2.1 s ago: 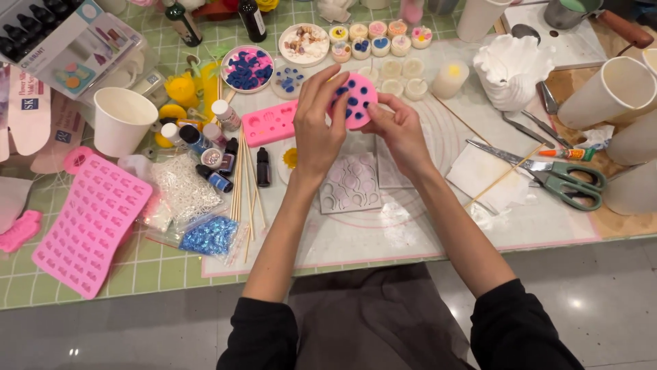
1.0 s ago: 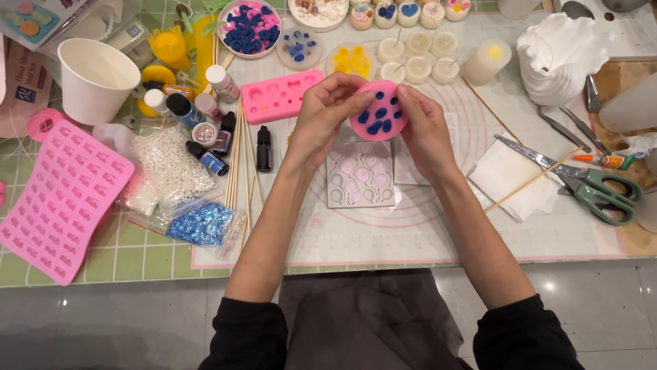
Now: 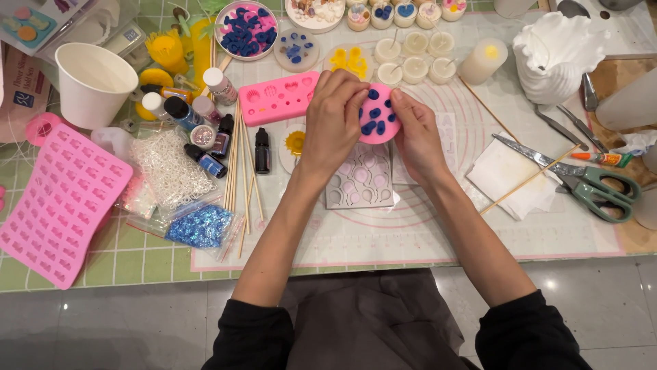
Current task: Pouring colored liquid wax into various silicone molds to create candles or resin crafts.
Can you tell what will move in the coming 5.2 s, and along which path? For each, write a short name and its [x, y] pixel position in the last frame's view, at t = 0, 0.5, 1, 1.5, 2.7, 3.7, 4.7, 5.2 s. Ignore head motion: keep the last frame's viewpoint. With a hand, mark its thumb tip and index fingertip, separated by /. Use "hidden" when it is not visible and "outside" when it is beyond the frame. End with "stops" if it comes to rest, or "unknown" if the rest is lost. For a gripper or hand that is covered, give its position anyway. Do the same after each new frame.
round pink silicone mold: [375, 114] [373, 120] [454, 119] [488, 120] stops
small blue wax piece: [374, 94] [361, 87] [347, 80] [368, 96] [389, 100] [390, 104] [384, 100] [388, 110]
left hand: [363, 91]/[363, 89] [371, 102]/[366, 96] [342, 82]/[346, 64] [364, 97]/[370, 87] [381, 105]/[388, 90] [388, 109]/[391, 97] [381, 104]/[386, 93] [388, 115]/[391, 106]
right hand: [397, 92]/[374, 95] [393, 95]/[376, 105] [475, 97]/[468, 89] [509, 105]/[511, 100] [404, 102]/[385, 105] [405, 101]/[386, 103] [394, 109]/[385, 101] [398, 113]/[383, 115]

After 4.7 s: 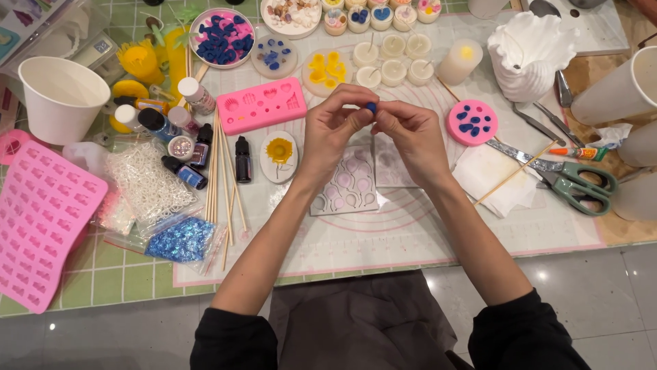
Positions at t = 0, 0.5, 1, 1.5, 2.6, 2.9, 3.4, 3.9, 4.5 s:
small blue wax piece: [372, 107] [376, 117] [375, 108] [374, 110] [373, 115] [373, 115] [374, 112] [374, 116] [381, 121]
left hand: [369, 111]/[373, 100] [377, 123]/[379, 113] [366, 114]/[372, 97] [368, 113]/[373, 101] [366, 119]/[375, 105] [360, 119]/[371, 108] [369, 118]/[371, 107] [374, 125]/[372, 110] [377, 128]/[384, 113]
right hand: [382, 115]/[372, 108] [387, 120]/[371, 122] [384, 110]/[365, 110] [385, 109]/[368, 109] [377, 122]/[369, 114] [376, 123]/[368, 114] [383, 117]/[368, 108] [383, 120]/[369, 112] [390, 124]/[377, 114]

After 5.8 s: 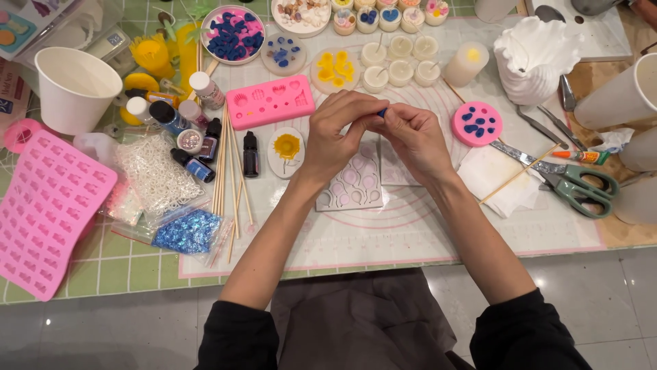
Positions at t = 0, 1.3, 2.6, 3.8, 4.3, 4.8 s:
round pink silicone mold: [477, 123] [477, 123] [468, 128] [426, 120] [433, 124] [500, 127]
small blue wax piece: [382, 113] [372, 119] [329, 130] [336, 133] [336, 133] hidden
small blue wax piece: hidden hidden hidden [430, 111] [412, 105] [395, 99]
left hand: [375, 117]/[383, 102] [374, 125]/[378, 112] [325, 139]/[333, 123] [423, 123]/[430, 105] [435, 124]/[438, 113] [392, 105]/[401, 87]
right hand: [391, 113]/[373, 110] [384, 119]/[371, 116] [459, 154]/[490, 110] [442, 121]/[448, 94] [449, 124]/[462, 96] [523, 125]/[533, 114]

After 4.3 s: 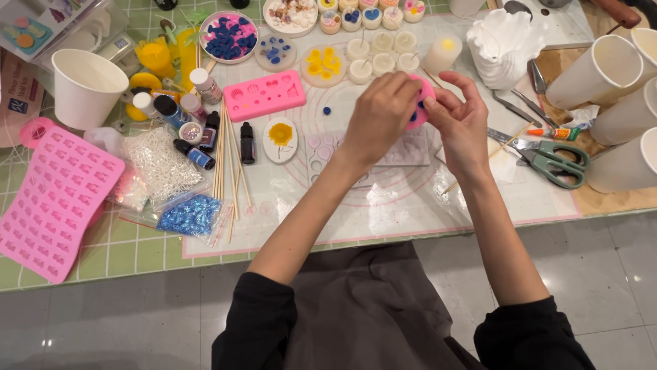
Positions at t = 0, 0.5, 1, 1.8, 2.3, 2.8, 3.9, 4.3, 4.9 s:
round pink silicone mold: [416, 102] [480, 108] stops
small blue wax piece: [395, 82] [380, 78] [370, 73] [368, 79] stops
left hand: [416, 97]/[417, 87] [377, 84]/[384, 68] [365, 78]/[369, 69] [367, 84]/[372, 72] [363, 83]/[365, 71] [361, 86]/[368, 67] [361, 89]/[362, 78] [368, 88]/[369, 74] [362, 85]/[367, 73]
right hand: [430, 100]/[440, 74] [499, 103]/[507, 93] [383, 73]/[372, 73] [376, 82]/[361, 85] [377, 80]/[359, 86] [377, 84]/[361, 85] [375, 86]/[360, 88] [380, 82]/[363, 87] [378, 83]/[363, 84]

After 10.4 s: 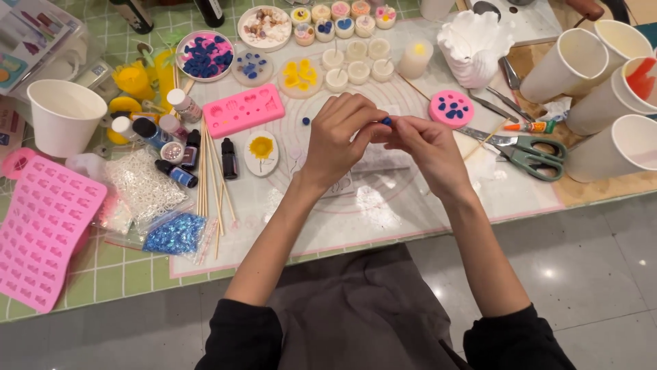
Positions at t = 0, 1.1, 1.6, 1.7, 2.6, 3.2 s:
round pink silicone mold: [452, 108] [452, 108] [452, 108] [441, 106] [427, 92] [428, 93]
small blue wax piece: [387, 121] [322, 107] [308, 107] stops
left hand: [385, 128]/[380, 117] [325, 112]/[323, 103] [308, 113]/[308, 105] [308, 114]/[311, 106] [423, 95]/[430, 78] [435, 96]/[431, 87]
right hand: [400, 122]/[382, 126] [334, 103]/[325, 101] [450, 94]/[463, 92] [449, 103]/[469, 95] [444, 93]/[444, 76] [444, 90]/[458, 83]

